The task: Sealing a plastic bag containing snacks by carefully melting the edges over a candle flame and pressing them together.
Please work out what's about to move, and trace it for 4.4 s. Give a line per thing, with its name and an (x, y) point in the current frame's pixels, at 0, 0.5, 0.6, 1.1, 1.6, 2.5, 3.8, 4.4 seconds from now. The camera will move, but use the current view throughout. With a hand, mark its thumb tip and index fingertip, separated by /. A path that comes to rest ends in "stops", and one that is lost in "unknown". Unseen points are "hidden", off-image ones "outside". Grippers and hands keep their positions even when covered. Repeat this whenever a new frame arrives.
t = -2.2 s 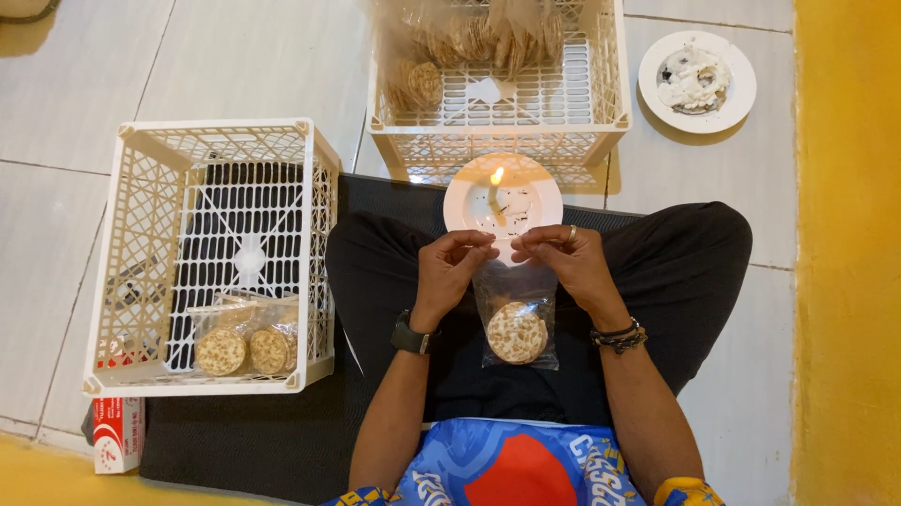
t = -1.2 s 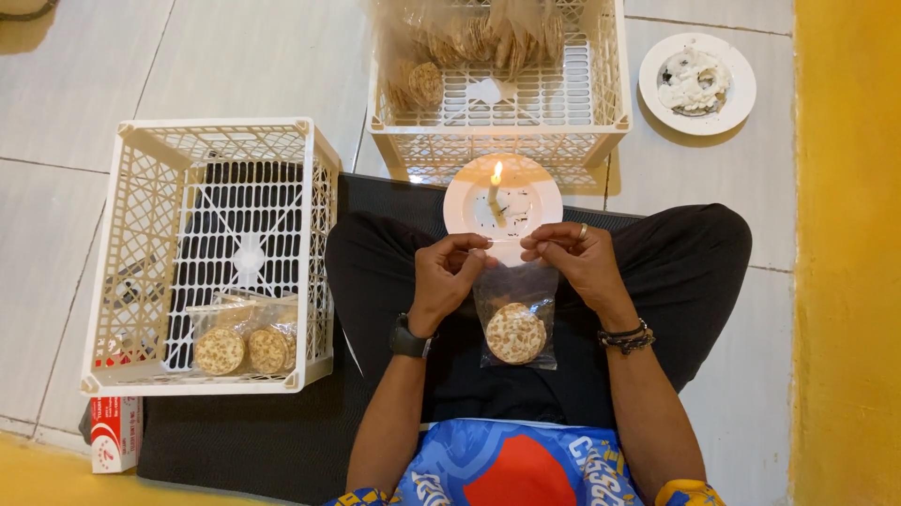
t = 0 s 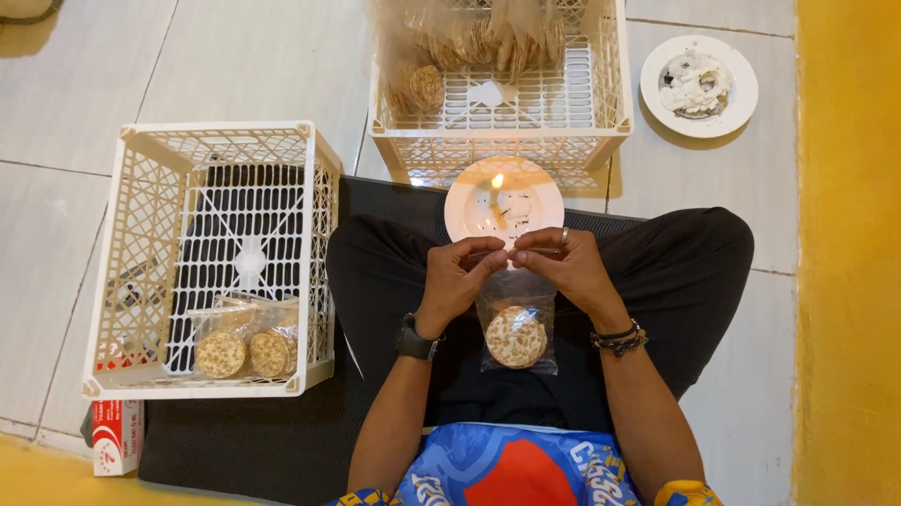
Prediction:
right hand: (518, 259)/(519, 245) (520, 260)/(521, 245) (520, 259)/(521, 244) (520, 260)/(520, 243) (521, 262)/(522, 248) (526, 260)/(528, 247) (539, 252)/(542, 244) (515, 261)/(517, 248)

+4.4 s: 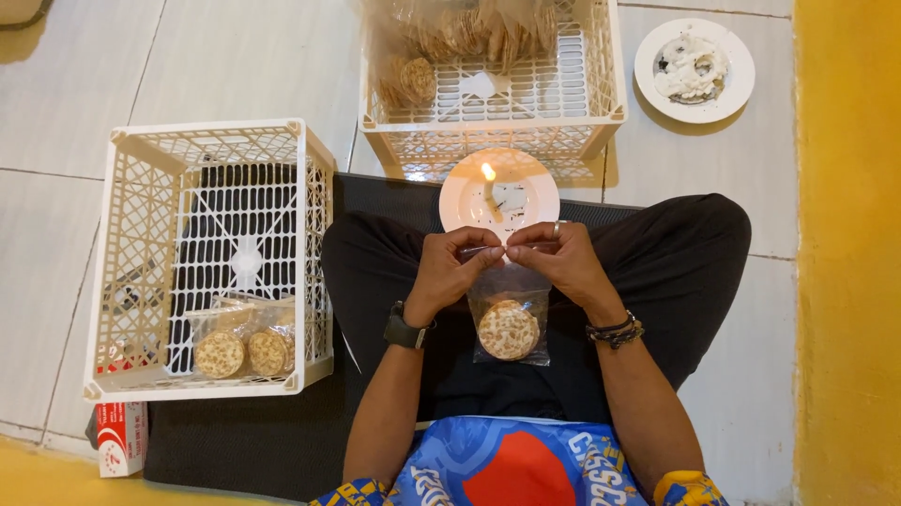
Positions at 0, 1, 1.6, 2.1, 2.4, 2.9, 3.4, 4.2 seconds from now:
left hand: (503, 252)/(499, 246) (496, 267)/(483, 229) (504, 252)/(498, 246) stops
right hand: (509, 256)/(511, 242) (513, 252)/(516, 243) (525, 251)/(528, 239) (518, 254)/(519, 235) (519, 251)/(522, 237) (546, 242)/(548, 232) (513, 256)/(517, 235) (517, 253)/(521, 240)

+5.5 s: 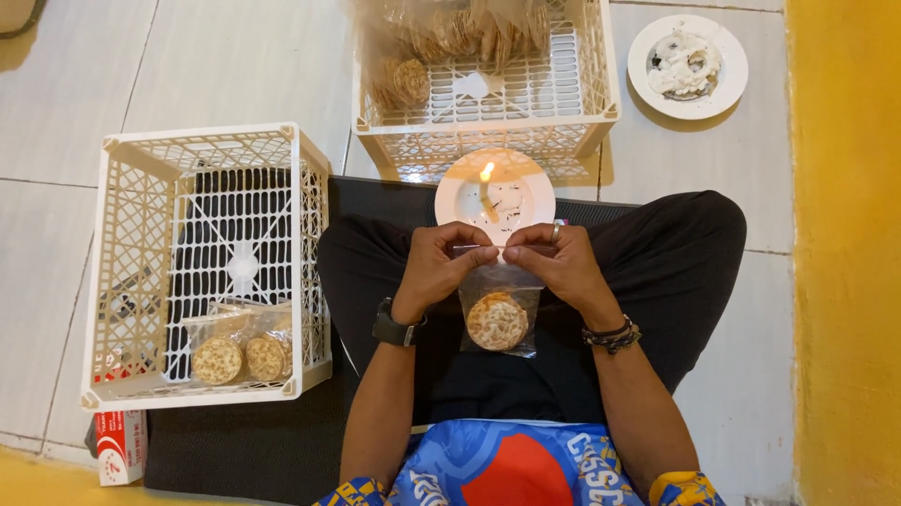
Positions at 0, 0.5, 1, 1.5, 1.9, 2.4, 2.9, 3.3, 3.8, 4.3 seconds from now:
left hand: (496, 252)/(488, 245) (475, 250)/(467, 242) (490, 262)/(474, 221) (486, 251)/(480, 240) (472, 249)/(470, 241) (460, 250)/(464, 247) (459, 254)/(465, 252) (480, 258)/(466, 246) (480, 250)/(468, 243) (475, 252)/(468, 244)

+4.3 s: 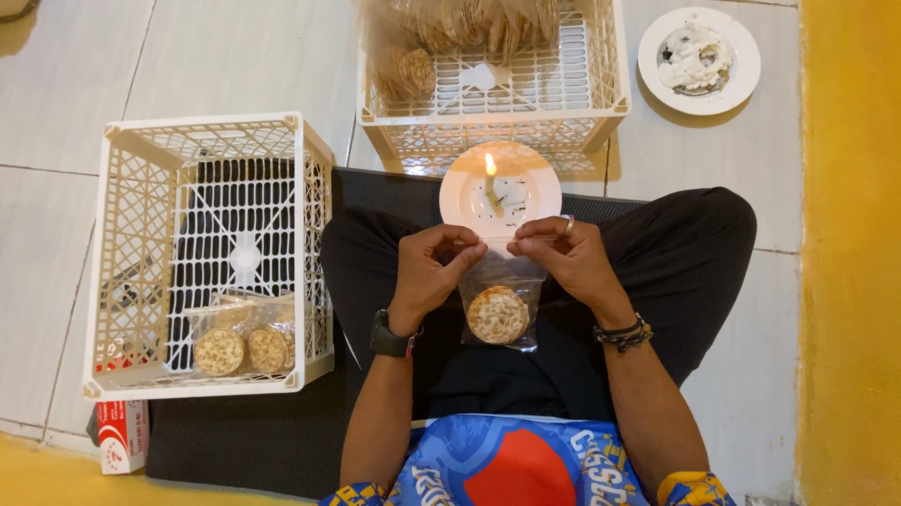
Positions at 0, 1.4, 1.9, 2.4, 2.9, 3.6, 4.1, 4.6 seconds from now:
left hand: (482, 248)/(474, 240) (500, 253)/(499, 245) (488, 251)/(485, 246) (506, 252)/(503, 241) (496, 250)/(494, 245) stops
right hand: (523, 245)/(520, 234) (508, 256)/(511, 241) (523, 251)/(529, 237) (509, 253)/(513, 240) (521, 254)/(525, 243) (506, 257)/(508, 235) (508, 252)/(510, 241) (517, 255)/(521, 244)

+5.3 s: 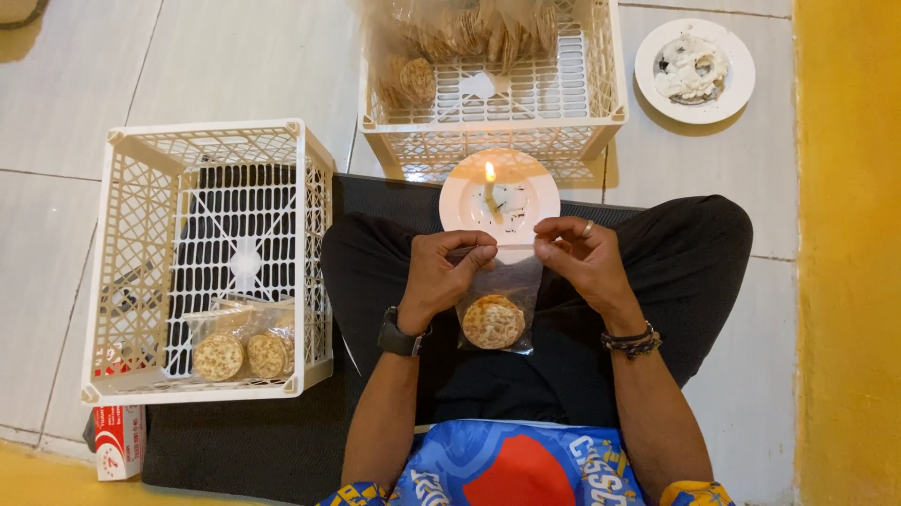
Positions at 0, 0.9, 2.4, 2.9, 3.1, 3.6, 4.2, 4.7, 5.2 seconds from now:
left hand: (494, 250)/(495, 245) (496, 254)/(496, 251) (475, 254)/(470, 251) (470, 253)/(456, 252) (494, 266)/(478, 229) (476, 251)/(473, 245) (495, 261)/(489, 247) (479, 256)/(480, 249) (471, 254)/(475, 249)
right hand: (533, 250)/(535, 230) (524, 258)/(530, 251) (513, 257)/(514, 253) (512, 252)/(513, 248) (508, 256)/(508, 250) (512, 252)/(514, 248) (505, 257)/(505, 252) (513, 252)/(512, 245) (523, 256)/(519, 246)

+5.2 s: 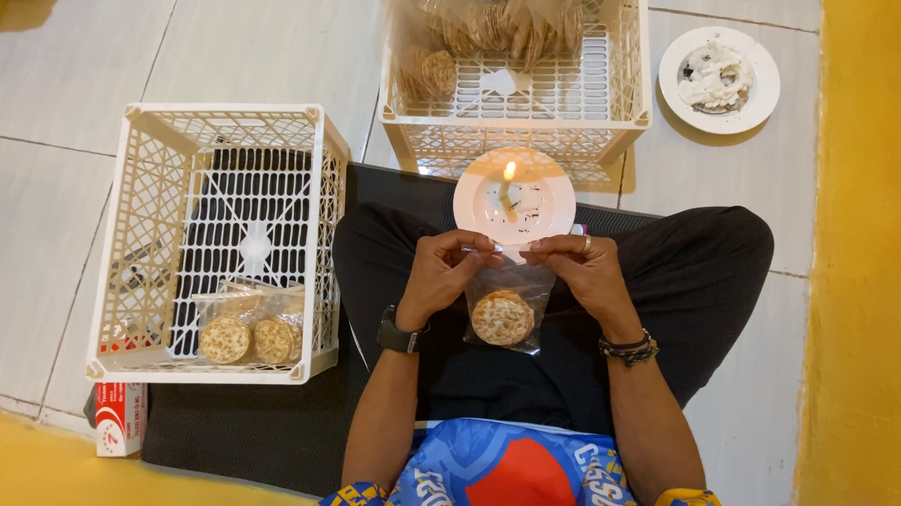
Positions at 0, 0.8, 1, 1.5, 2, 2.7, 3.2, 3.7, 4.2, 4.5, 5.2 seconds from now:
left hand: (487, 253)/(491, 248) (487, 249)/(492, 244) (493, 252)/(491, 239) (499, 248)/(497, 237) (506, 250)/(508, 238) (512, 259)/(503, 234) (523, 261)/(516, 254) (518, 258)/(511, 253) (502, 260)/(485, 254) (497, 260)/(475, 252) (518, 263)/(504, 263)
right hand: (539, 257)/(536, 248) (543, 257)/(542, 242) (541, 256)/(540, 241) (533, 261)/(536, 240) (524, 259)/(528, 243) (526, 262)/(529, 249) (521, 265)/(526, 254) (518, 264)/(524, 244) (522, 262)/(529, 252) (520, 262)/(526, 252) (517, 269)/(523, 261)

